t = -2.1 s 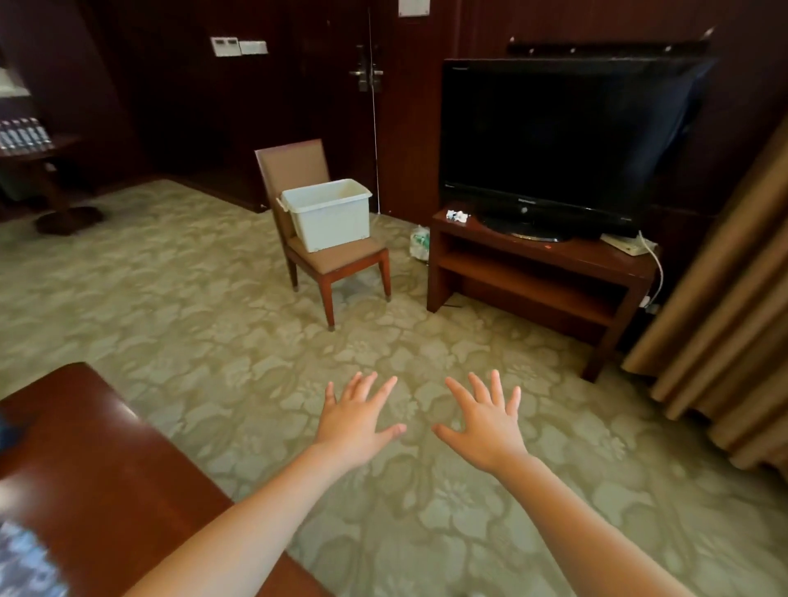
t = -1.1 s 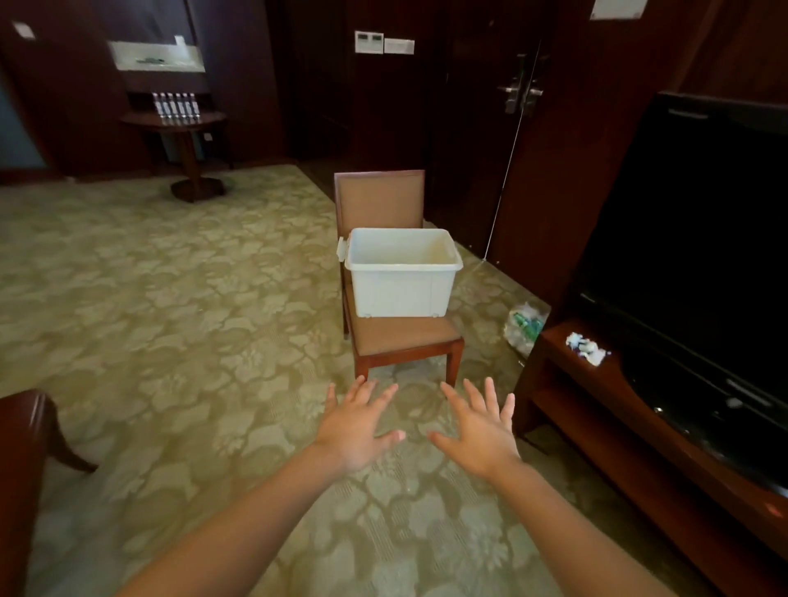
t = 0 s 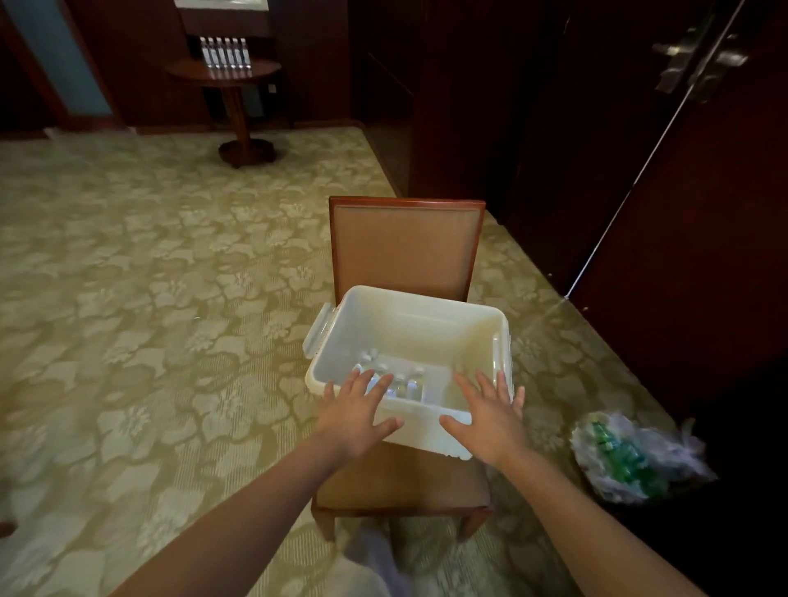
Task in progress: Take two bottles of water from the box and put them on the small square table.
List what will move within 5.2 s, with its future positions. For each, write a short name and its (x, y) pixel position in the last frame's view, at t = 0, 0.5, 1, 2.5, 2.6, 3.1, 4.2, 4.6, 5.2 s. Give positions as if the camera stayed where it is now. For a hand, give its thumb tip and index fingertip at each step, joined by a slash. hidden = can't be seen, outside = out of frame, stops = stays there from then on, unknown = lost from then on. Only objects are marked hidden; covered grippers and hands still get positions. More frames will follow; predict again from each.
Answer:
clear water bottle with white cap: hidden (395, 403) (395, 403) (406, 405) (407, 401) (397, 354) (97, 557) outside hidden
clear water bottle with white cap: hidden (416, 393) (416, 393) (435, 410) (435, 408) (424, 357) (154, 492) outside hidden
left hand: (402, 415)/(389, 369) (399, 353)/(395, 331) (401, 380)/(398, 362) (415, 401)/(397, 393) (416, 396)/(400, 390) (406, 346)/(386, 342) (97, 544)/(44, 541) unknown
right hand: (441, 409)/(458, 366) (427, 354)/(440, 337) (415, 383)/(426, 374) (427, 402)/(442, 405) (426, 401)/(439, 403) (412, 353)/(425, 357) (147, 502)/(144, 463) outside unknown

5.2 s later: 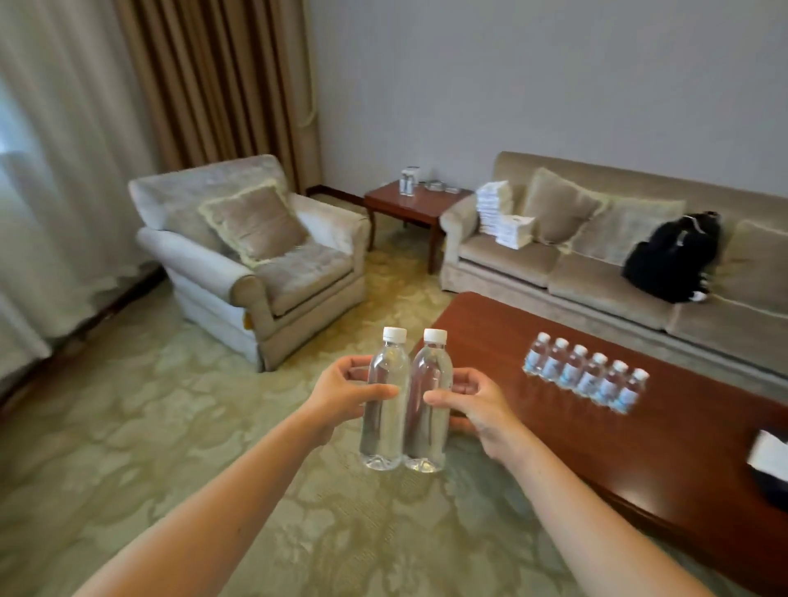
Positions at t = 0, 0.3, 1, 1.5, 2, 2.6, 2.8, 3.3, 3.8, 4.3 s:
clear water bottle with white cap: (387, 400) (344, 335) (316, 221) (346, 183) (373, 169) (400, 150) (410, 151) (428, 161) (425, 184) (423, 187)
clear water bottle with white cap: (428, 401) (380, 333) (338, 225) (362, 187) (387, 171) (411, 153) (419, 153) (436, 163) (433, 187) (431, 189)
left hand: (397, 392)/(381, 366) (354, 325)/(337, 311) (320, 215)/(315, 209) (350, 177)/(344, 174) (376, 164)/(373, 162) (404, 147)/(401, 146) (413, 148)/(410, 147) (429, 160)/(428, 158) (426, 187)/(424, 179) (424, 190)/(422, 182)
right hand: (423, 400)/(440, 379) (375, 328)/(387, 313) (334, 221)/(345, 217) (359, 183)/(368, 184) (384, 167)/(391, 169) (409, 151)/(415, 151) (417, 151)/(423, 151) (434, 162)/(439, 162) (430, 190)/(436, 185) (428, 193)/(434, 186)

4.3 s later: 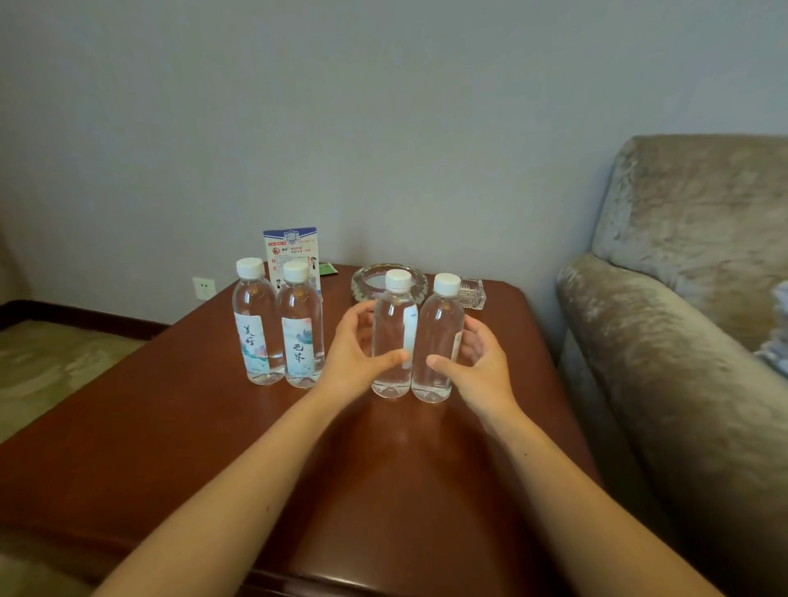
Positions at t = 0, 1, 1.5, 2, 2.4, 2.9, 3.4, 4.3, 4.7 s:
clear water bottle with white cap: (394, 335) (382, 338) (375, 340) (376, 342) (376, 347) (358, 339) (343, 332) stops
left hand: (409, 354)/(381, 305) (397, 379)/(368, 337) (397, 379)/(363, 338) (401, 380)/(360, 348) (367, 392)/(363, 357) (353, 405)/(341, 363) (342, 400)/(327, 366) (417, 399)/(416, 381) (421, 405)/(415, 376)
right hand: (429, 365)/(452, 318) (420, 392)/(445, 343) (423, 395)/(442, 344) (415, 337)/(439, 283) (378, 293)/(373, 273) (355, 295)/(355, 278) (337, 284)/(337, 269) (435, 289)/(439, 278) (436, 290)/(435, 281)

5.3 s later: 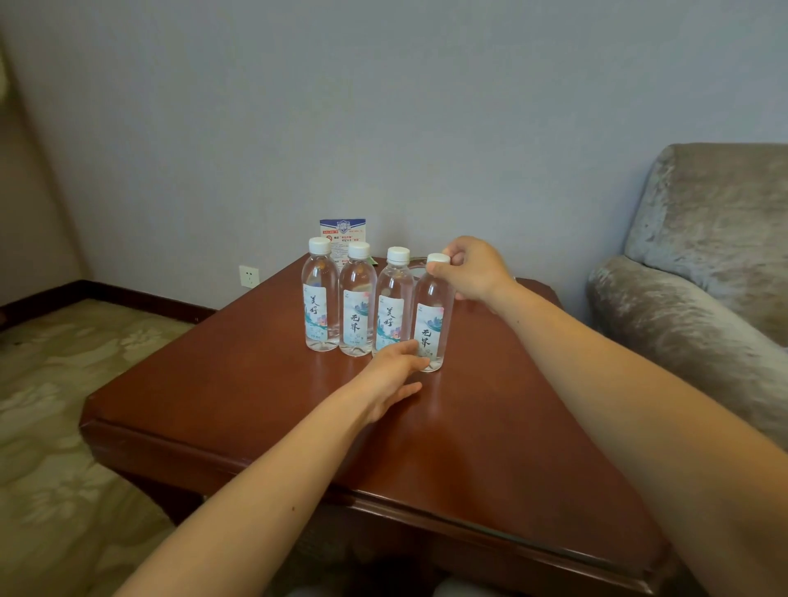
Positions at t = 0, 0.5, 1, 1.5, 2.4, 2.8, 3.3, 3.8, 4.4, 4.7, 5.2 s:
left hand: (424, 365)/(416, 343) (427, 363)/(415, 343) (435, 400)/(431, 375) (436, 406)/(432, 382) (484, 345)/(474, 317) unknown
right hand: (425, 266)/(440, 262) (435, 267)/(453, 249) (460, 397)/(471, 360) (457, 401)/(465, 376) (584, 339)/(576, 301) unknown

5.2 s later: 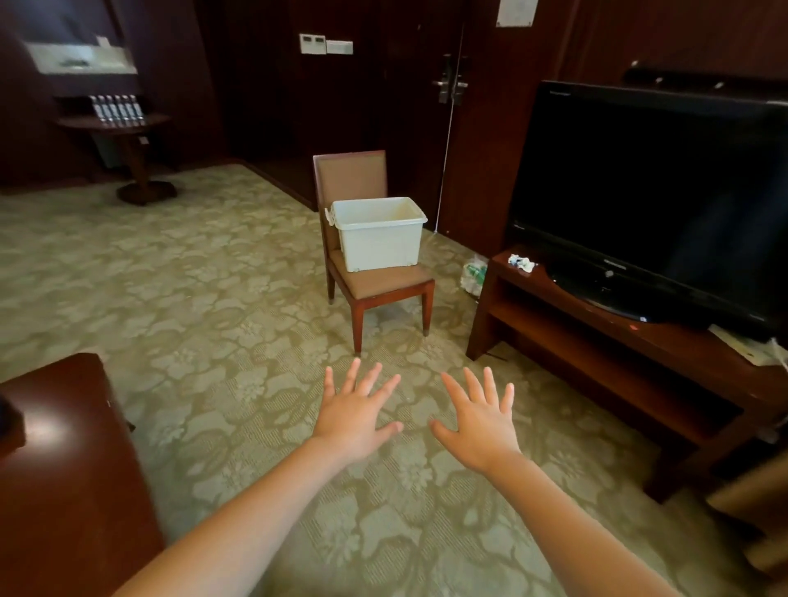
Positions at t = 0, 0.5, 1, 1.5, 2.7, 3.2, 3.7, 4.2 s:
left hand: (405, 419)/(398, 368) (410, 281)/(403, 255) (405, 231)/(395, 214) (394, 201)/(383, 189) (368, 209)/(360, 205) (364, 240)/(355, 238) (365, 248)/(352, 245) (366, 249)/(360, 252)
right hand: (429, 414)/(445, 366) (431, 279)/(438, 252) (418, 223)/(420, 205) (405, 196)/(405, 183) (376, 205)/(377, 202) (373, 238)/(370, 237) (373, 247)/(370, 247) (373, 248)/(374, 251)

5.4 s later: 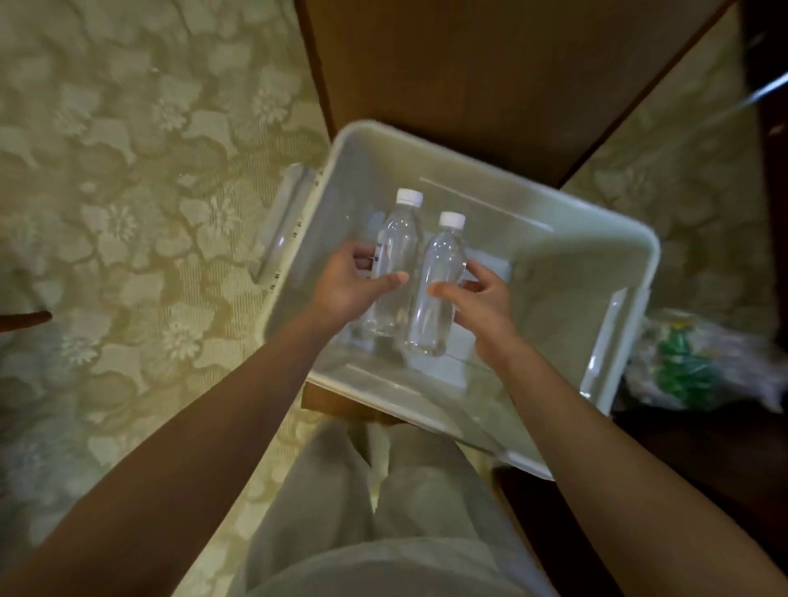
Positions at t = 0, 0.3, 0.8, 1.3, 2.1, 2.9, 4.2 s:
clear water bottle with white cap: (394, 263) (317, 262) outside outside hidden hidden hidden
clear water bottle with white cap: (437, 284) (385, 273) (31, 405) outside outside outside outside
left hand: (404, 275)/(379, 255) (321, 275)/(288, 251) outside outside unknown
right hand: (428, 290)/(450, 258) (364, 290)/(382, 239) outside outside unknown

